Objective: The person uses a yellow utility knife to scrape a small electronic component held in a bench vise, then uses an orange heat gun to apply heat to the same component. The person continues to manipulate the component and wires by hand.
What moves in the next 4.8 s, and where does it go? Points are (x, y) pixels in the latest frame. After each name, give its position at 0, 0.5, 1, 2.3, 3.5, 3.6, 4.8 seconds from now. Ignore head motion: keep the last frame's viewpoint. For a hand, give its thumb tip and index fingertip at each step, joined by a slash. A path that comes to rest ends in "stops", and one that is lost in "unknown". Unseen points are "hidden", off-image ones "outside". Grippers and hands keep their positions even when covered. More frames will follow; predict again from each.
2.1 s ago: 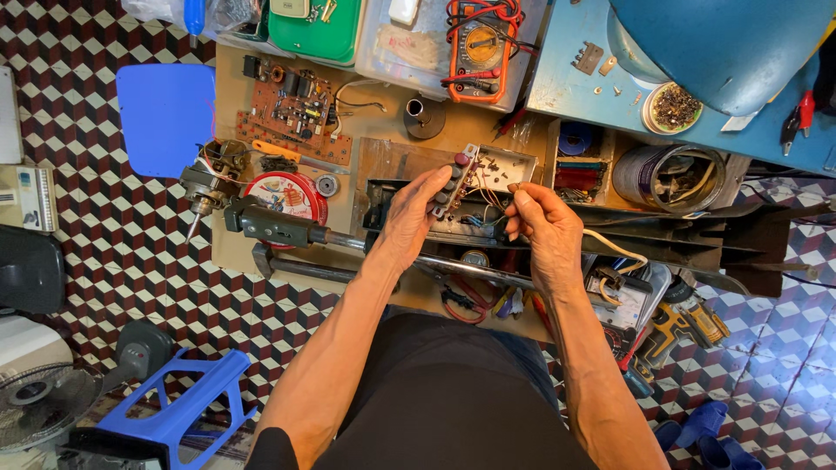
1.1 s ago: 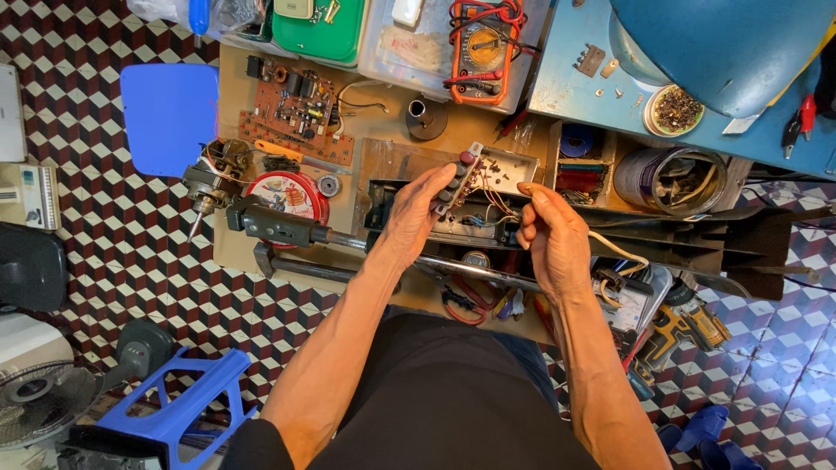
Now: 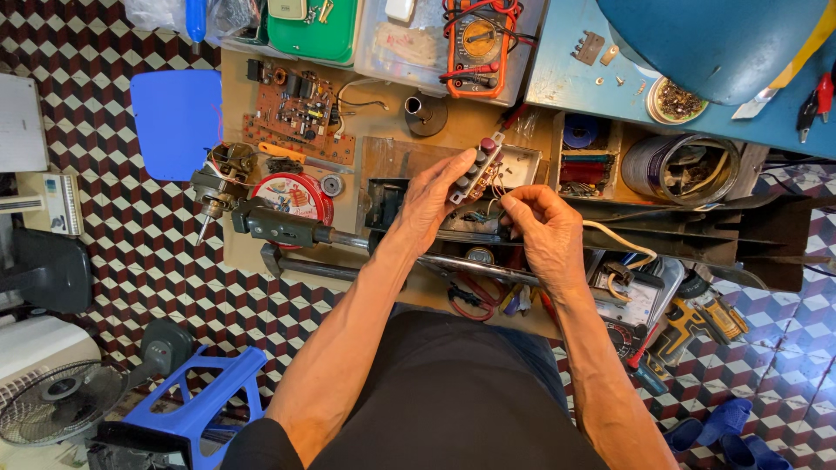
push-button switch assembly: (477, 170) (481, 171) (479, 173) (486, 175) (469, 184) (469, 187) (473, 180)
left hand: (464, 157)/(481, 161) (470, 162)/(483, 157) (466, 160)/(481, 162) (474, 167)/(487, 160) (455, 165)/(477, 176) (455, 168)/(477, 178) (468, 159)/(476, 164)
right hand: (507, 201)/(505, 199) (498, 208)/(500, 206) (501, 200)/(501, 198) (493, 201)/(491, 208) (508, 199)/(506, 193) stops

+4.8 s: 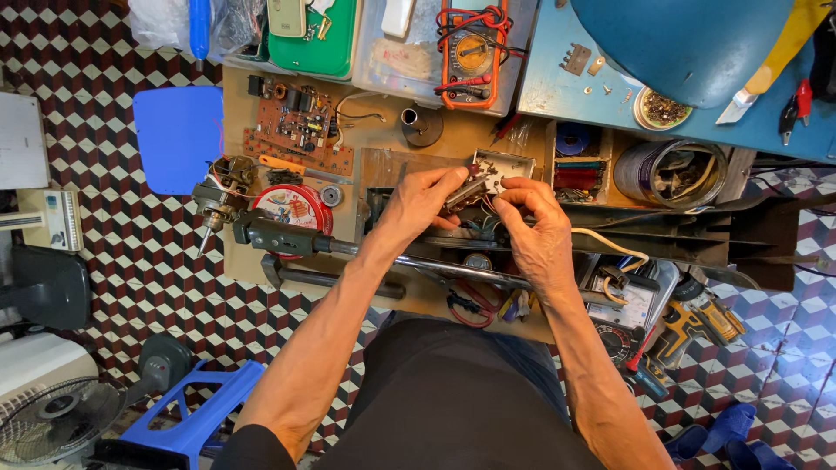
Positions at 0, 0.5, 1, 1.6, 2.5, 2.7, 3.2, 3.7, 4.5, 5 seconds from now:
push-button switch assembly: (466, 191) (477, 194) (491, 197) (466, 194) (460, 201) stops
thin electrical wires: (490, 206) (494, 218) (487, 225) (485, 231) (531, 220) (531, 223) (539, 234) stops
left hand: (461, 171)/(469, 176) (483, 176)/(486, 166) (484, 199)/(489, 180) (468, 209)/(451, 202) (526, 222)/(529, 210) (529, 222)/(531, 214) (533, 235)/(536, 228) (530, 237)/(532, 230) (528, 244)/(533, 235) (528, 236)/(531, 231)
right hand: (498, 204)/(499, 200) (505, 202)/(498, 197) (502, 206)/(493, 208) (518, 205)/(508, 204) (526, 224)/(545, 202) (534, 232)/(540, 212) (552, 228)/(542, 224) (554, 233)/(543, 227) (552, 237)/(540, 232) (670, 293)/(662, 285)

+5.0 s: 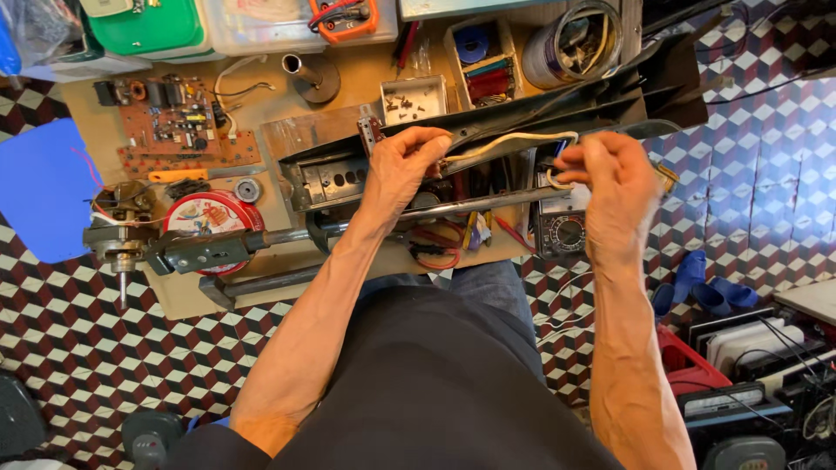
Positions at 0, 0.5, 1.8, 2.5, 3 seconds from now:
thin electrical wires: (452, 141) (433, 147) (445, 133) (462, 126) (456, 118)
yellow-handled wire stripper pliers: (474, 230) (474, 230) hidden (528, 265) (492, 147)
right hand: (590, 146)/(581, 143) (476, 245)/(478, 247) (460, 202)/(476, 202) (545, 273)/(535, 262) (493, 164)/(482, 164)

